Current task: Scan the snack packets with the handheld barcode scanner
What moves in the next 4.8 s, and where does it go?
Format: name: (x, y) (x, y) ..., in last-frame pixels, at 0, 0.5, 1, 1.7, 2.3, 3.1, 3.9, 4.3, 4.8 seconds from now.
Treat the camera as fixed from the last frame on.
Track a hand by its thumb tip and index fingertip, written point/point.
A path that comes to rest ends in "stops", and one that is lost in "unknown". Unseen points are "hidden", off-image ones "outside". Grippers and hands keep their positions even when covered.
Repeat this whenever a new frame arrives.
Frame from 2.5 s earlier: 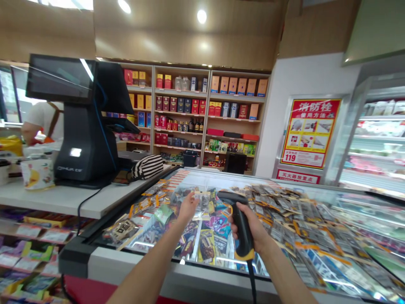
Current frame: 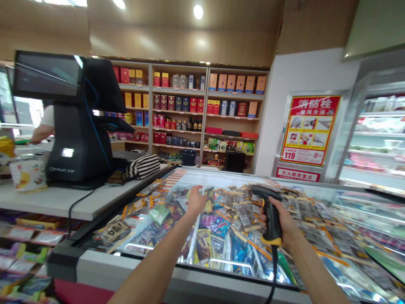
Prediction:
black and yellow barcode scanner: (271, 215) (243, 212) (243, 215) (233, 227) (246, 223) (300, 220) (249, 213) (235, 218) (229, 220)
dark snack packet with tan edges: (113, 233) (100, 238) (157, 216) (186, 200) (187, 196) (234, 199) hidden hidden hidden
clear orange-edged snack packet: hidden hidden (135, 208) (135, 208) (135, 208) (135, 208) (139, 205) (165, 195) (190, 196)
left hand: (204, 195)/(202, 188) (134, 225)/(132, 215) (174, 229)/(167, 215) (183, 197)/(190, 193) (183, 191)/(187, 188) (232, 191)/(228, 185) (144, 214)/(140, 208) (170, 195)/(171, 195) (191, 200)/(192, 196)
right hand: (269, 199)/(263, 207) (240, 197)/(236, 203) (239, 200)/(235, 211) (231, 206)/(223, 216) (243, 204)/(237, 211) (297, 205)/(293, 210) (246, 197)/(240, 207) (233, 200)/(227, 207) (227, 201)/(219, 209)

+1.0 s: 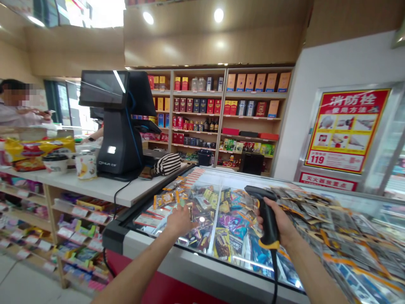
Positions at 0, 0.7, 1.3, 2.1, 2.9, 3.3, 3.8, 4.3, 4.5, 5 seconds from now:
black and yellow barcode scanner: (267, 216) (258, 226) (271, 223) (334, 228) (274, 215) (260, 218) (254, 219) (286, 214) (296, 216) (282, 214)
dark snack packet with tan edges: (184, 209) (210, 197) (210, 193) (256, 200) hidden hidden hidden hidden hidden hidden
clear orange-edged snack packet: (163, 200) (163, 200) (163, 200) (163, 200) (167, 198) (190, 190) (212, 193) (225, 199) (240, 210) hidden
left hand: (198, 222)/(191, 209) (206, 193)/(213, 191) (205, 188)/(209, 185) (253, 192)/(248, 186) (170, 206)/(167, 200) (193, 191)/(194, 191) (213, 197)/(213, 194) (227, 199)/(226, 195) (238, 203)/(231, 194) (201, 192)/(197, 187)
right hand: (263, 201)/(259, 211) (256, 206)/(248, 215) (268, 205)/(261, 211) (330, 213)/(324, 217) (270, 199)/(264, 208) (257, 200)/(250, 207) (251, 201)/(243, 208) (284, 198)/(276, 203) (293, 201)/(284, 205) (280, 199)/(272, 205)

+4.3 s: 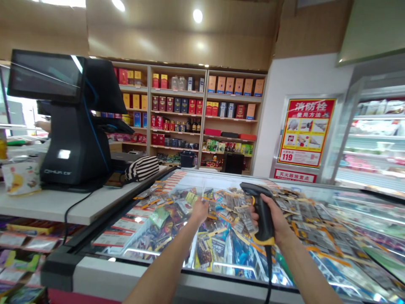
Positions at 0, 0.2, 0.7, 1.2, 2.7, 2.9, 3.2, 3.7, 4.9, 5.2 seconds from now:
black and yellow barcode scanner: (263, 213) (272, 214) (260, 213) (242, 215) (232, 217) (244, 212) (274, 209) (278, 214) (245, 214) (234, 223)
clear orange-edged snack packet: (206, 203) (221, 212) hidden hidden hidden hidden hidden hidden hidden hidden
clear orange-edged snack packet: hidden hidden (157, 205) (180, 206) hidden (195, 194) (217, 204) hidden hidden hidden
clear orange-edged snack packet: hidden hidden hidden hidden (147, 202) (147, 202) (147, 202) (153, 203) (171, 195) (175, 193)
left hand: (208, 202)/(207, 198) (219, 205)/(213, 197) (180, 198)/(176, 192) (173, 208)/(172, 208) unknown
right hand: (261, 197)/(254, 203) (269, 199)/(261, 204) (257, 198)/(251, 205) (241, 200)/(235, 207) (232, 198)/(224, 206) (243, 195)/(236, 202) (271, 195)/(266, 201) (275, 202)/(272, 206) (242, 198)/(237, 206) (231, 202)/(224, 210)

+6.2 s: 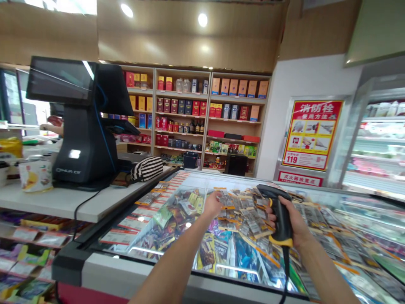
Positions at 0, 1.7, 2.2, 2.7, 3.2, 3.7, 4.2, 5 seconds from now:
black and yellow barcode scanner: (281, 215) (252, 220) (243, 225) (284, 219) (269, 211) (257, 204) (242, 205) (232, 210)
clear orange-edged snack packet: (160, 188) hidden hidden (218, 192) (222, 203) hidden hidden hidden
clear orange-edged snack packet: hidden hidden hidden hidden hidden (164, 185) (183, 189) (198, 193)
right hand: (277, 200)/(271, 205) (248, 203)/(243, 211) (241, 205)/(234, 213) (281, 203)/(277, 210) unknown

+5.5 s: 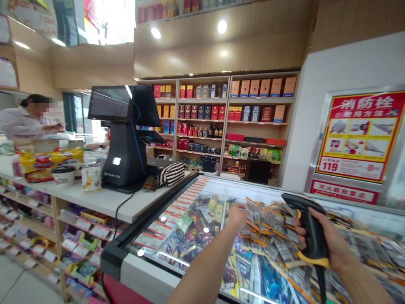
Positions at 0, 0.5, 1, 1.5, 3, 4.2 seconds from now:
black and yellow barcode scanner: (313, 228) (265, 220) (186, 202) (140, 173) (219, 203) (208, 206)
clear orange-edged snack packet: hidden hidden hidden hidden (250, 211) (253, 197)
left hand: (247, 211)/(245, 209) (250, 211)/(251, 214) (185, 192)/(193, 200) (143, 166)/(150, 173) (220, 198)/(223, 200) (214, 197)/(214, 206)
right hand: (303, 212)/(298, 218) (263, 204)/(261, 210) (202, 203)/(200, 200) (241, 224)/(240, 220) (250, 217)/(254, 215) (262, 206)/(262, 202)

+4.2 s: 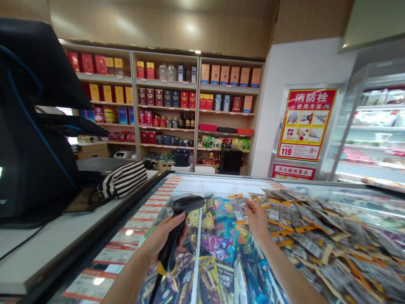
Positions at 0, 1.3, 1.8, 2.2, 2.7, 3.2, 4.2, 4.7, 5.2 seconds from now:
black and yellow barcode scanner: (176, 231) (171, 229) (115, 237) (73, 264) (106, 256) (148, 256) (194, 214) (183, 230) (169, 224)
clear orange-edged snack packet: (239, 208) (235, 208) (209, 217) (189, 218) (163, 219) stops
clear orange-edged snack packet: hidden hidden hidden hidden (235, 206) (214, 223) (240, 205) (239, 205) (235, 207)
left hand: (185, 215)/(187, 227) (180, 212)/(183, 224) (132, 217)/(131, 230) (96, 235)/(95, 250) (126, 232)/(120, 251) (161, 234)/(159, 251) (199, 198)/(203, 207) (192, 214)/(193, 224) (180, 209)/(180, 220)
right hand: (245, 208)/(244, 202) (241, 209)/(242, 206) (218, 209)/(214, 207) unknown

